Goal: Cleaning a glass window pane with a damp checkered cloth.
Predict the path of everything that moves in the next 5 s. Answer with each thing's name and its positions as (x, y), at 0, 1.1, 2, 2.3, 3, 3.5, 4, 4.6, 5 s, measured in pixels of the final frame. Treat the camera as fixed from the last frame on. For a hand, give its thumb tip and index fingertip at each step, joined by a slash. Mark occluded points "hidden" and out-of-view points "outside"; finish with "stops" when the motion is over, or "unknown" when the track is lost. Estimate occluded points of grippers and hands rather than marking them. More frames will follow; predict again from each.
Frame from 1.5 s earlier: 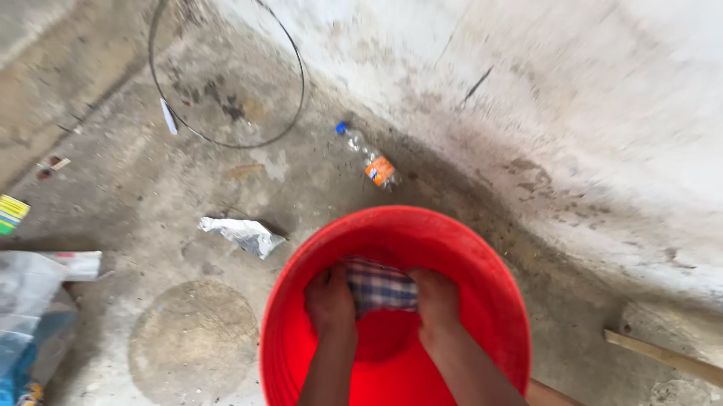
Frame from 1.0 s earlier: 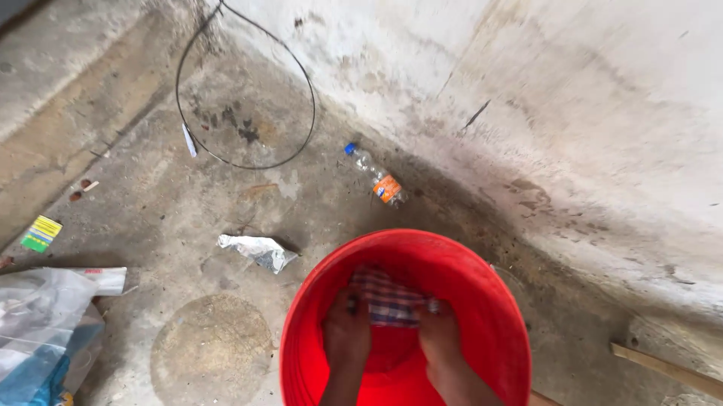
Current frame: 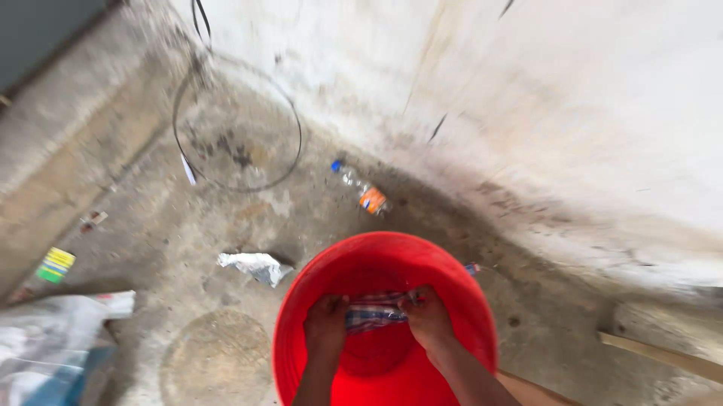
right hand: (401, 302)/(406, 296) outside unknown

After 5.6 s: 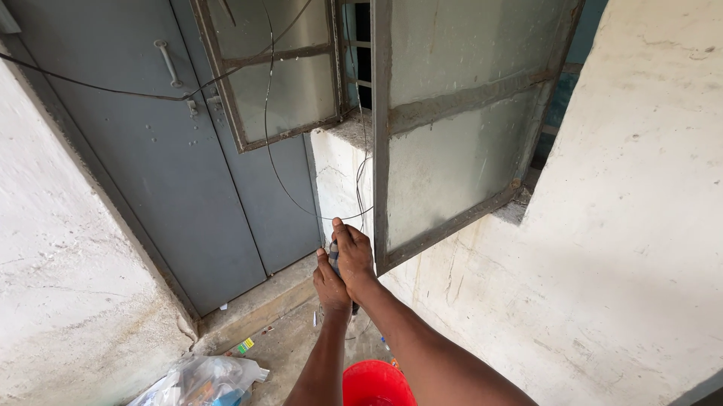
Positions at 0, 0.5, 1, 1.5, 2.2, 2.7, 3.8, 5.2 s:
blue checkered cloth: (338, 265) (339, 258) (327, 259) (315, 229) (376, 195) (440, 216) (464, 183) (407, 49)
metal-framed frosted glass window sash: (469, 96) (469, 96) (469, 96) (469, 96) (469, 96) (469, 96) outside outside
left hand: (327, 257)/(325, 251) (333, 257)/(330, 249) (348, 264)/(337, 259) (332, 252)/(324, 236) (366, 175)/(341, 161) (408, 178)/(402, 169) (379, 111)/(380, 128) (317, 102)/(332, 123)
right hand: (336, 219)/(334, 243) (337, 214)/(337, 241) (322, 209)/(324, 236) (307, 225)/(319, 196) (376, 160)/(385, 145) (464, 182)/(472, 171) (474, 203)/(479, 168) (423, 48)/(423, 23)

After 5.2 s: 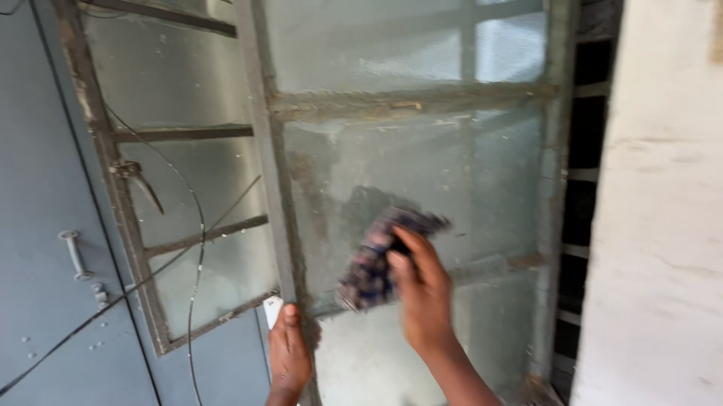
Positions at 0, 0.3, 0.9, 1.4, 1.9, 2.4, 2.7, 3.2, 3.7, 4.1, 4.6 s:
blue checkered cloth: (381, 257) (325, 275) (292, 270) (291, 209) (345, 195) (411, 198) (299, 216) (435, 183) (414, 158) (295, 176) (295, 234)
metal-framed frosted glass window sash: (416, 192) (396, 199) (382, 197) (410, 189) (414, 209) (395, 218) (391, 215) (400, 212) (406, 210) stops
left hand: (287, 306)/(307, 323) (277, 307)/(300, 306) (261, 315)/(279, 293) (254, 288)/(259, 274) (266, 164)/(247, 176) (246, 179)/(230, 191) (244, 179)/(228, 197) (254, 180)/(234, 198) (265, 177)/(244, 194) (248, 184)/(244, 196) (221, 189)/(233, 181)
right hand: (397, 257)/(395, 231) (305, 296)/(310, 270) (272, 290)/(274, 243) (262, 231)/(255, 182) (318, 204)/(325, 155) (386, 194)/(423, 162) (259, 261)/(261, 206) (416, 187)/(438, 148) (392, 156)/(427, 124) (262, 213)/(262, 162) (268, 263)/(258, 211)

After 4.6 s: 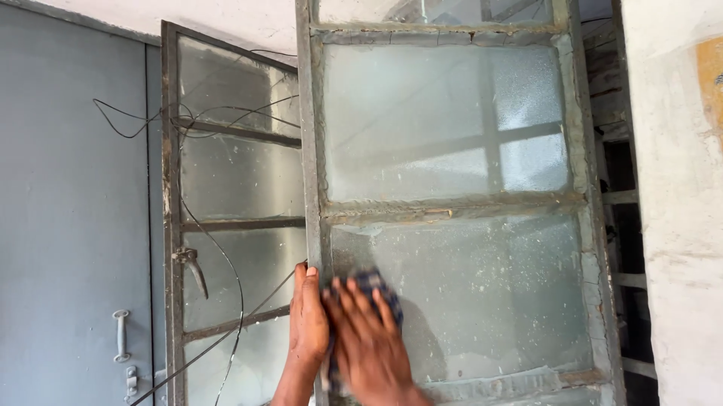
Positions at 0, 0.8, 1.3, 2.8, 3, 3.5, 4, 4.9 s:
blue checkered cloth: (361, 314) (356, 334) (498, 387) (362, 286) (439, 265) (374, 262) (442, 259) (540, 261)
metal-framed frosted glass window sash: (461, 299) (455, 288) (453, 291) (456, 297) (451, 297) (449, 295) (451, 300) (447, 288)
left hand: (307, 270)/(314, 264) (328, 287)/(323, 268) (341, 287)/(312, 274) (335, 286)/(325, 288) (338, 288)/(326, 295) (337, 289)/(324, 291) (342, 284)/(319, 286) (343, 228)/(320, 233)
right hand: (336, 339)/(332, 290) (336, 357)/(337, 325) (489, 399)/(488, 368) (343, 311)/(339, 270) (422, 268)/(438, 237) (352, 275)/(362, 235) (425, 264)/(430, 228) (531, 260)/(552, 235)

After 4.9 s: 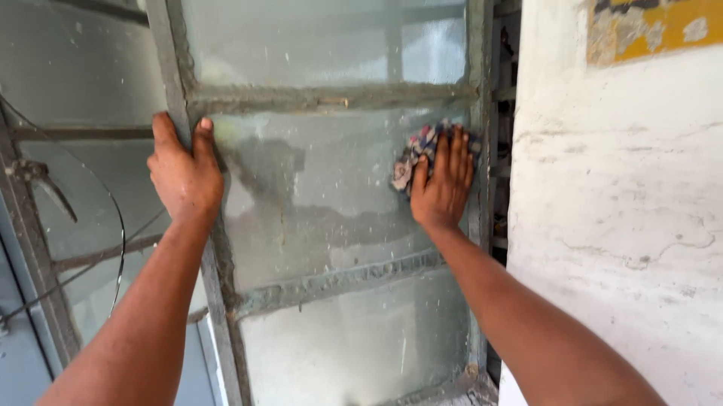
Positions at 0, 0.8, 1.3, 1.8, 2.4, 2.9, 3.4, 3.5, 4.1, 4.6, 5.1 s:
blue checkered cloth: (433, 158) (436, 217) (350, 227) (403, 238) (411, 248) (429, 247) (444, 223) (437, 190) (355, 199) (449, 149) (453, 146)
metal-framed frosted glass window sash: (339, 189) (331, 193) (331, 193) (326, 196) (320, 199) (322, 197) (322, 203) (323, 202) (334, 207) stops
left hand: (205, 121)/(173, 128) (205, 124)/(177, 128) (195, 134)/(164, 118) (200, 125)/(169, 127) (194, 130)/(162, 131) (196, 134)/(166, 134) (206, 138)/(181, 140) (208, 136)/(185, 140) (215, 149)/(190, 148) (219, 150)/(198, 151) (219, 152)/(196, 152)
right hand: (425, 157)/(446, 130) (427, 213)/(455, 192) (330, 235)/(335, 196) (395, 231)/(427, 216) (412, 246)/(444, 232) (433, 249)/(456, 232) (451, 217)/(469, 202) (445, 179)/(464, 163) (336, 212)/(325, 177) (433, 128)/(453, 97) (449, 133)/(462, 119)

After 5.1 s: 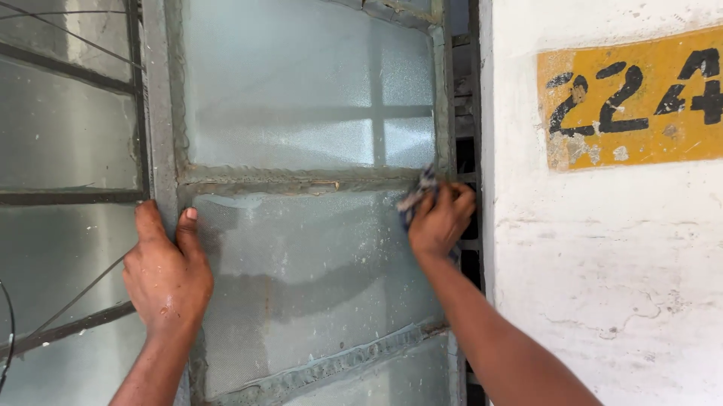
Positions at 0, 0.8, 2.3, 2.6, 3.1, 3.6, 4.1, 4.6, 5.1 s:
blue checkered cloth: (426, 209) (426, 262) (227, 272) (234, 377) (213, 240) (225, 321) (186, 271) (296, 371) (316, 383)
metal-framed frosted glass window sash: (319, 276) (319, 278) (325, 274) (331, 271) (340, 272) (336, 273) (343, 271) (365, 254) (374, 261)
left hand: (187, 212)/(155, 212) (187, 217)/(155, 217) (159, 230)/(153, 212) (165, 229)/(165, 209) (120, 216)/(178, 206) (123, 227)/(177, 215) (90, 259)/(173, 232) (242, 324)/(227, 292) (251, 363)/(265, 343)
right hand: (422, 196)/(435, 184) (427, 249)/(439, 231) (187, 272)/(184, 235) (199, 386)/(202, 345) (182, 229)/(179, 195) (179, 337)/(169, 308) (153, 255)/(154, 199) (281, 384)/(259, 356) (319, 397)/(320, 363)

